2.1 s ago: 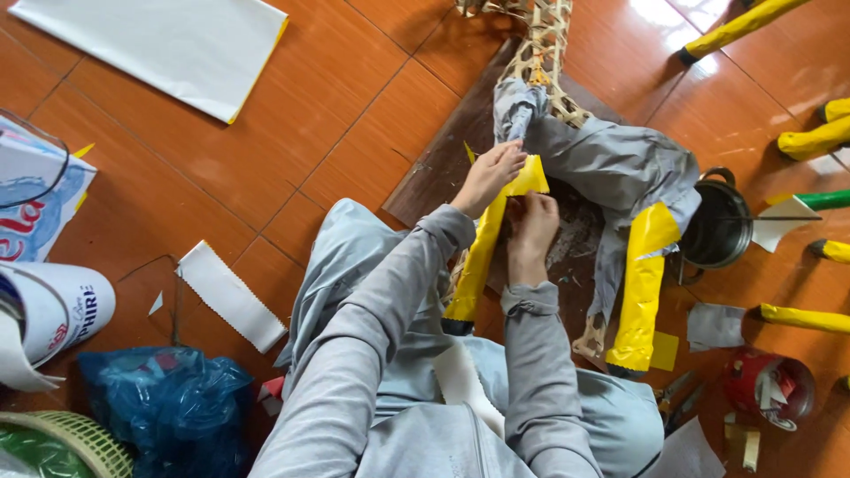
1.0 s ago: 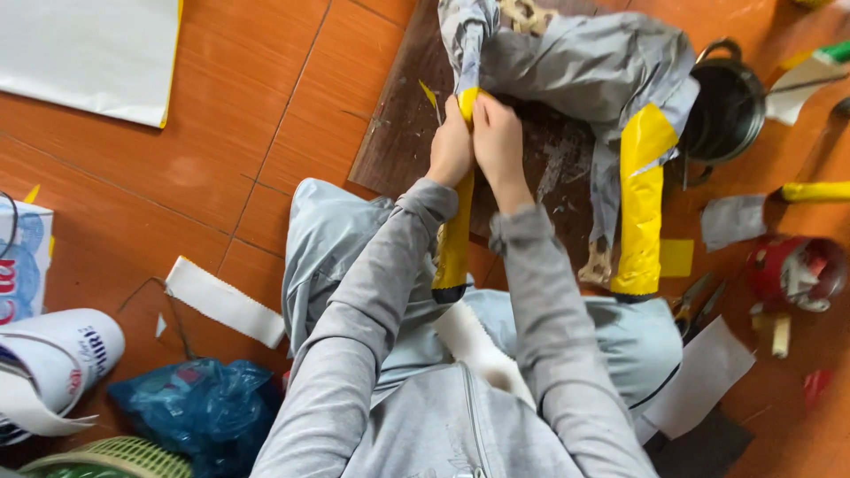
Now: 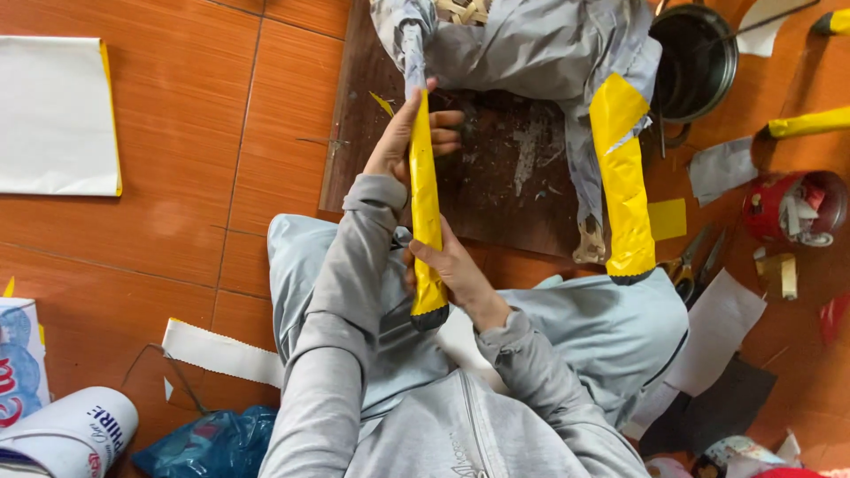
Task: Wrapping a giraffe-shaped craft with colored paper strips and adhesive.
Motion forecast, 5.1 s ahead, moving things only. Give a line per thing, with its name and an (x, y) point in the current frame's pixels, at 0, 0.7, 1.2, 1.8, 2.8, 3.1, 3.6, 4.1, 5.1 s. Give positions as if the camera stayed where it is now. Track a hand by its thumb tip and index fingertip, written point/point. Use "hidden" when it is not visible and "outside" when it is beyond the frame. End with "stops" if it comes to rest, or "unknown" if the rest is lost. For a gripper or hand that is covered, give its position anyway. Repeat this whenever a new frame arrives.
gray and yellow giraffe craft: (518, 56) (540, 114) outside (295, 44) (278, 29) (274, 33) (280, 118) stops
left hand: (414, 91)/(433, 84) (424, 251)/(432, 228) (434, 263)/(414, 198) (373, 232)/(396, 221) (427, 267)/(421, 265) (428, 272)/(422, 269) outside outside outside
right hand: (417, 238)/(419, 209) (485, 252)/(463, 229) (461, 258)/(476, 220) (428, 281)/(429, 280) (509, 314)/(503, 306) (688, 317)/(684, 303) (670, 318)/(679, 305) (657, 307)/(658, 301) (663, 334)/(663, 327)

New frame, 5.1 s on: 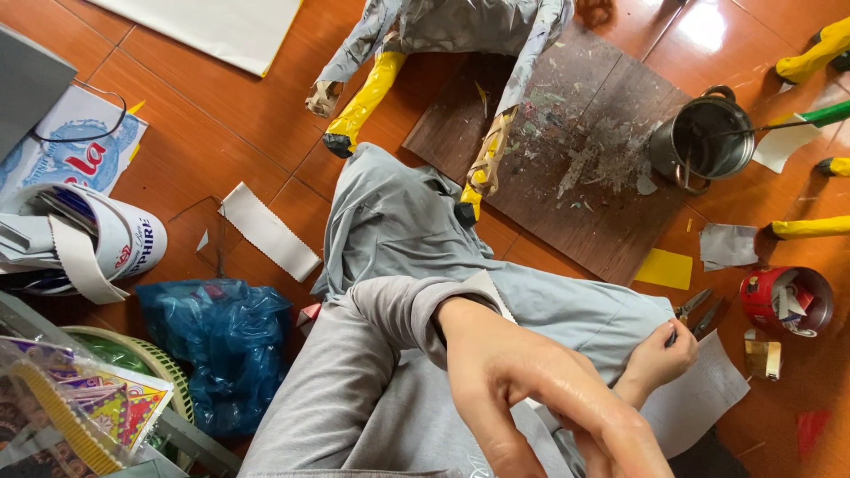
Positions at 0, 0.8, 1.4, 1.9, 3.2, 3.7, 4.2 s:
left hand: outside (494, 262)/(494, 255) (495, 269)/(495, 260) (497, 267)/(495, 259) (495, 269)/(496, 258) (492, 271)/(492, 262) (491, 264)/(490, 259)
right hand: (668, 353)/(668, 349) (659, 335)/(659, 334) (664, 352)/(669, 348) (667, 349)/(670, 346) (665, 355)/(673, 349) unknown

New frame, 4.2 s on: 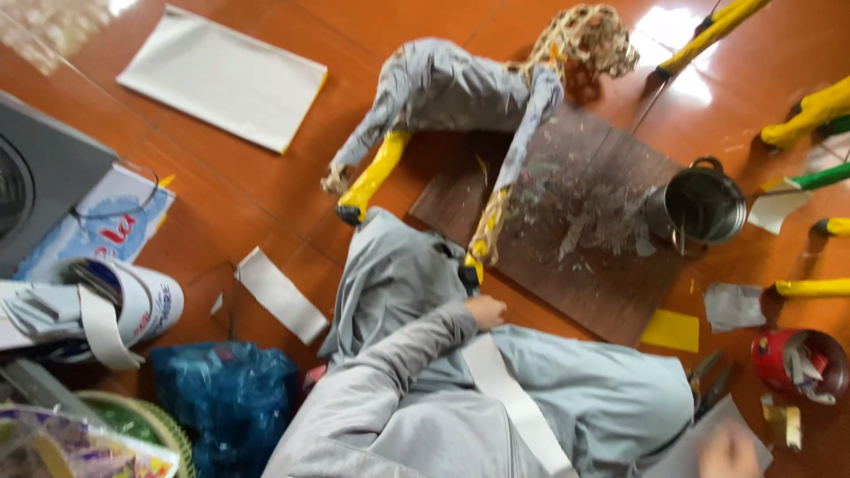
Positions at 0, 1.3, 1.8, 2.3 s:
gray and yellow giraffe craft: (471, 96) (469, 101) (483, 108) (558, 138)
left hand: (504, 319)/(503, 314) (478, 197)/(500, 204) (494, 223)/(496, 217) (499, 286)/(507, 290)

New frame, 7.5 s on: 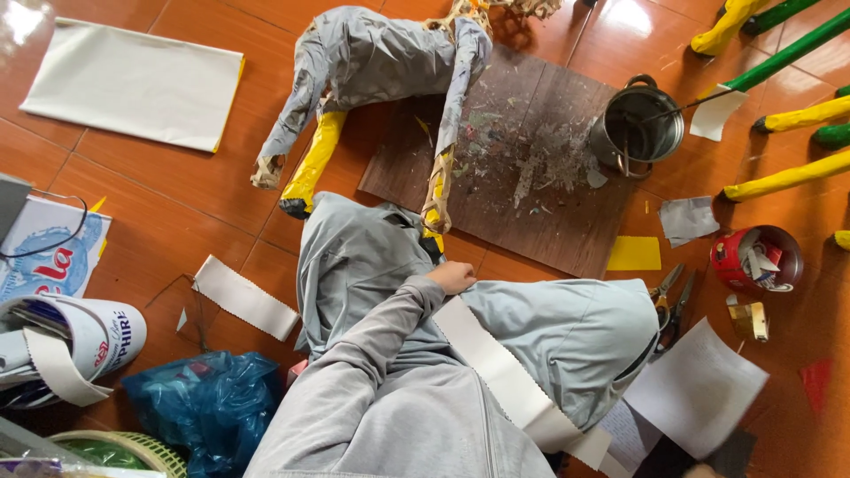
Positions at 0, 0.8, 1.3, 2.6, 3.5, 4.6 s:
black paper sheet: hidden (528, 240) (506, 236) (520, 271) (488, 262) (516, 241)
black paper piece: hidden hidden hidden hidden (551, 262) (501, 311)
left hand: (476, 279)/(473, 276) (490, 245)/(491, 247) (467, 245)/(470, 243) (501, 272)/(508, 264) (466, 254)/(467, 248) (479, 268)/(491, 273)
right hand: (819, 439)/(822, 436) (479, 302)/(480, 282) outside (491, 277)/(497, 279) (572, 279)/(570, 270) (550, 320)/(525, 293)

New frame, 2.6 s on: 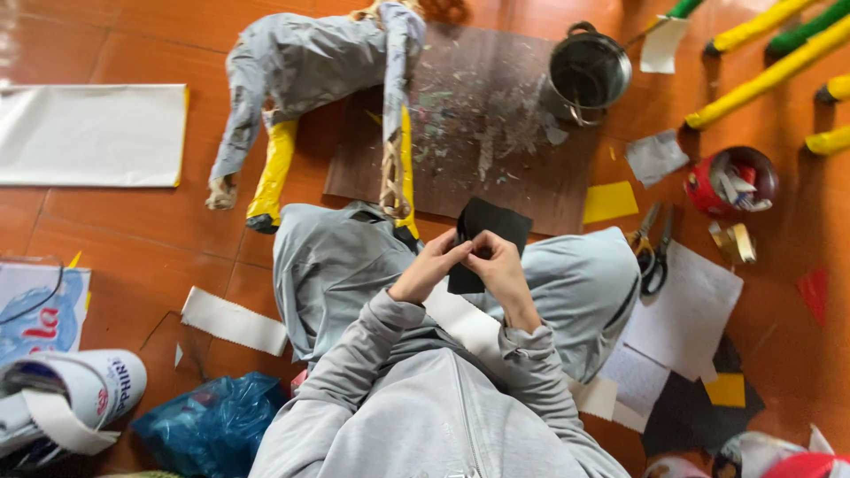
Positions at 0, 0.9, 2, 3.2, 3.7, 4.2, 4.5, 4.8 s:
black paper sheet: (489, 242) (458, 238) (480, 212) (478, 312) (453, 261) (427, 226) (425, 209) (427, 214)
black paper piece: hidden (519, 228) (476, 286) (688, 365) stops
left hand: (469, 246)/(476, 237) (434, 234)/(436, 228) (448, 246)/(462, 249) (451, 277)/(458, 268) (407, 247)/(407, 230) (408, 227)/(431, 226) (413, 227)/(439, 225) (438, 237)/(436, 227)
right hand: (462, 253)/(468, 254) (542, 239)/(539, 230) (524, 285)/(498, 262) (503, 272)/(500, 253) (484, 258)/(479, 249) (473, 262)/(473, 219) (455, 227)/(460, 221) (454, 208)/(463, 211)

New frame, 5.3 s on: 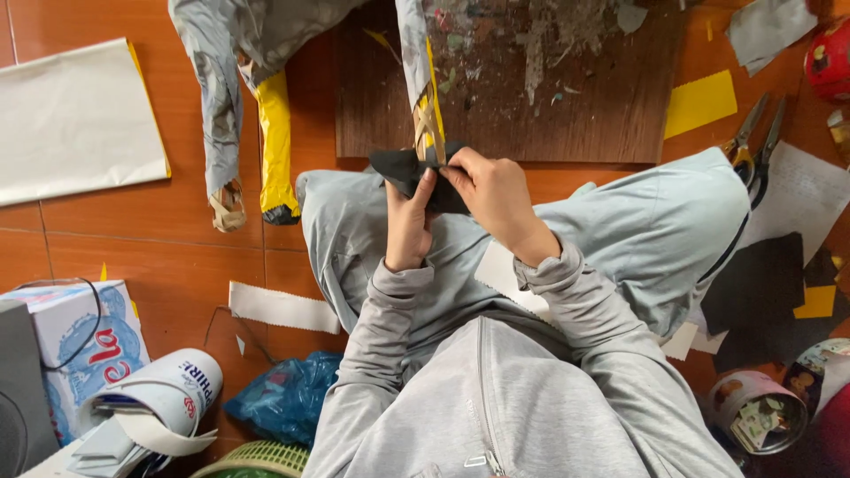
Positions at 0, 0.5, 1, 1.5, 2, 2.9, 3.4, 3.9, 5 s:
gray and yellow giraffe craft: (305, 27) (296, 10) outside outside outside outside outside outside outside
white-backed yellow paper strip: (511, 279) (511, 279) (511, 279) (511, 279) (511, 279) (511, 279) (510, 290) (514, 299) (563, 232)
black paper sheet: (422, 175) (438, 201) (445, 191) (436, 194) (421, 205) (414, 199) (421, 193) (424, 188) (410, 192)
left hand: (426, 173)/(415, 155) (436, 171)/(417, 145) (433, 161)/(420, 138) (433, 159)/(426, 147) (410, 151)/(427, 133) (437, 169)/(417, 130) (439, 166)/(424, 141) (440, 156)/(440, 143) (457, 194)/(451, 186)
right hand: (443, 168)/(451, 166) (439, 173)/(450, 171) (492, 195)/(485, 182) (441, 171)/(427, 158) (411, 145)/(428, 95) (466, 151)/(474, 107) (500, 272)/(498, 239) (525, 300)/(524, 274) (585, 238)/(575, 259)

